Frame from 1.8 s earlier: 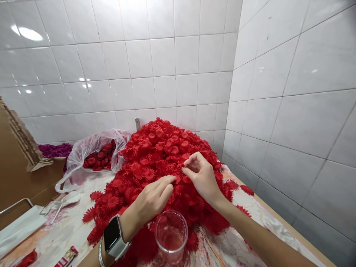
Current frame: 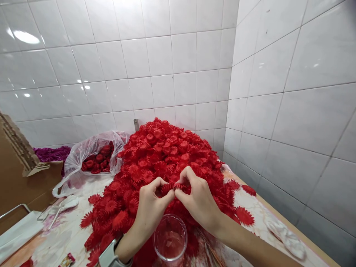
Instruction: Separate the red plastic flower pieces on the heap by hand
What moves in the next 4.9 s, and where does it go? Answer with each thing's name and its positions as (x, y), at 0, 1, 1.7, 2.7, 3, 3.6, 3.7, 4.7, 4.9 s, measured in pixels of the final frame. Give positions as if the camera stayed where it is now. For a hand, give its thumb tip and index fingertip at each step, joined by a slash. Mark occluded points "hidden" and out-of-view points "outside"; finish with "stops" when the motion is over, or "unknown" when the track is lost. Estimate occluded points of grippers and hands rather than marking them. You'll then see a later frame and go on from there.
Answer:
red plastic flower stack: (173, 188) (168, 181) (169, 179) (173, 177) (175, 178) (171, 177) (170, 177) (159, 178) (152, 172)
left hand: (174, 190)/(169, 195) (168, 183)/(166, 173) (166, 175)/(164, 177) (175, 185)/(172, 174) (175, 185)/(174, 175) (172, 180)/(172, 170) (170, 179)/(171, 171) (160, 173)/(161, 172) (151, 166)/(152, 181)
right hand: (181, 190)/(183, 187) (175, 185)/(173, 179) (188, 168)/(187, 168) (177, 184)/(186, 178) (177, 186)/(188, 179) (177, 182)/(183, 178) (177, 180)/(183, 176) (182, 172)/(185, 174) (182, 171)/(186, 173)

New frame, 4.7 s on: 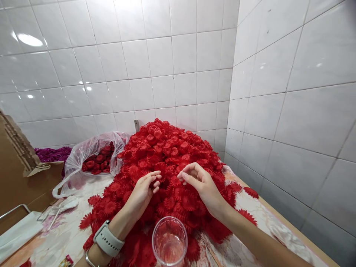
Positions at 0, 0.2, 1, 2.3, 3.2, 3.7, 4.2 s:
red plastic flower stack: (159, 179) (151, 173) (172, 185) (174, 185) stops
left hand: (160, 174)/(161, 173) (151, 167)/(152, 182) (175, 191)/(167, 187) (176, 187)/(177, 176) (175, 187)/(177, 180) (173, 186)/(170, 194) (172, 186)/(168, 192)
right hand: (182, 173)/(185, 175) (182, 173)/(186, 175) (175, 184)/(179, 180) (177, 185)/(181, 185) (180, 181)/(185, 181) (179, 181)/(185, 180) (182, 180)/(189, 176)

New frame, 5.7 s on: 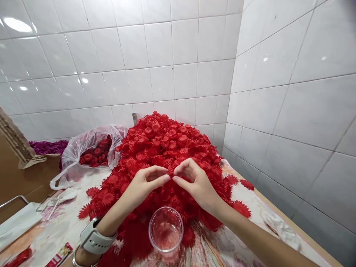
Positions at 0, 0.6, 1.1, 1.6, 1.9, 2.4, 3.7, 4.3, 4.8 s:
red plastic flower stack: (171, 173) (171, 177) (173, 172) (174, 175) (173, 175) (174, 176) (169, 184) stops
left hand: (169, 177)/(171, 173) (173, 180)/(172, 179) (170, 183)/(172, 173) (173, 178)/(174, 177) (172, 178)/(174, 179) (174, 182)/(174, 178) (169, 187)/(169, 186) stops
right hand: (174, 178)/(179, 174) (177, 178)/(177, 175) (174, 177)/(181, 170) (174, 176)/(183, 169) (175, 174)/(181, 170) (173, 179)/(181, 174) (171, 186)/(181, 181) stops

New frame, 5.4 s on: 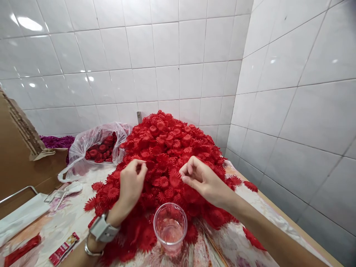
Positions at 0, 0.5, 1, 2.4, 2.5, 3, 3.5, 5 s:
red plastic flower stack: (148, 165) (167, 174) (175, 176) (148, 166) (150, 165) (174, 176) stops
left hand: (147, 166)/(148, 168) (164, 175)/(165, 174) (173, 184)/(177, 177) (148, 165)/(148, 167) (149, 164)/(149, 165) (171, 184)/(175, 177) (174, 185)/(176, 181) (173, 184)/(176, 179)
right hand: (181, 175)/(193, 174) (175, 180)/(178, 178) (175, 178)/(184, 175) (191, 163)/(200, 161) (194, 161)/(200, 158) (175, 180)/(183, 176) (174, 182)/(185, 177) (176, 179)/(186, 176)

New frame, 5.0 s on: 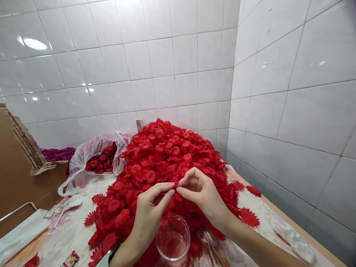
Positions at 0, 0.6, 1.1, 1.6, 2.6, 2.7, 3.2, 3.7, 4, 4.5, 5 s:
red plastic flower stack: (176, 185) (176, 189) (158, 177) (170, 186) (174, 189) (175, 188) (171, 189) (164, 178) (179, 155) hidden hidden
left hand: (174, 194)/(177, 188) (176, 193)/(177, 193) (156, 177)/(156, 181) (169, 186)/(169, 188) (171, 186)/(172, 187) (175, 191)/(175, 187) (173, 190)/(165, 199) (166, 178)/(164, 181) (183, 161)/(178, 164) (169, 161)/(171, 154) (153, 192)/(154, 201)
right hand: (177, 188)/(186, 184) (177, 194)/(188, 186) (189, 173)/(200, 169) (178, 189)/(182, 189) (179, 186)/(180, 178) (180, 187)/(181, 179) (178, 192)/(180, 184) (202, 157)/(209, 154) (184, 156)/(186, 150) (180, 147)/(181, 142) (184, 163)/(180, 160)

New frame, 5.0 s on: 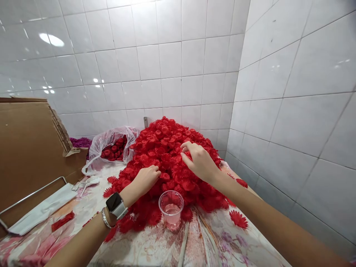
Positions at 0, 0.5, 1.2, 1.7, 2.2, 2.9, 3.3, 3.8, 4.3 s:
red plastic flower stack: (163, 174) (169, 159) (174, 165) (170, 167) (172, 170) (175, 169) stops
left hand: (158, 175)/(159, 182) (166, 158)/(166, 159) (175, 172)/(174, 162) (172, 168)/(171, 174) (172, 169)/(174, 166) (177, 174)/(176, 169) (176, 174)/(176, 171) (174, 172)/(174, 173) (174, 173)/(174, 176)
right hand: (184, 153)/(181, 151) (176, 160)/(175, 154) (175, 166)/(179, 164) (178, 165)/(180, 163) (178, 171)/(175, 167) (179, 172)/(181, 172) (180, 171)/(183, 171) (179, 172)/(179, 172) (178, 173)/(181, 172)

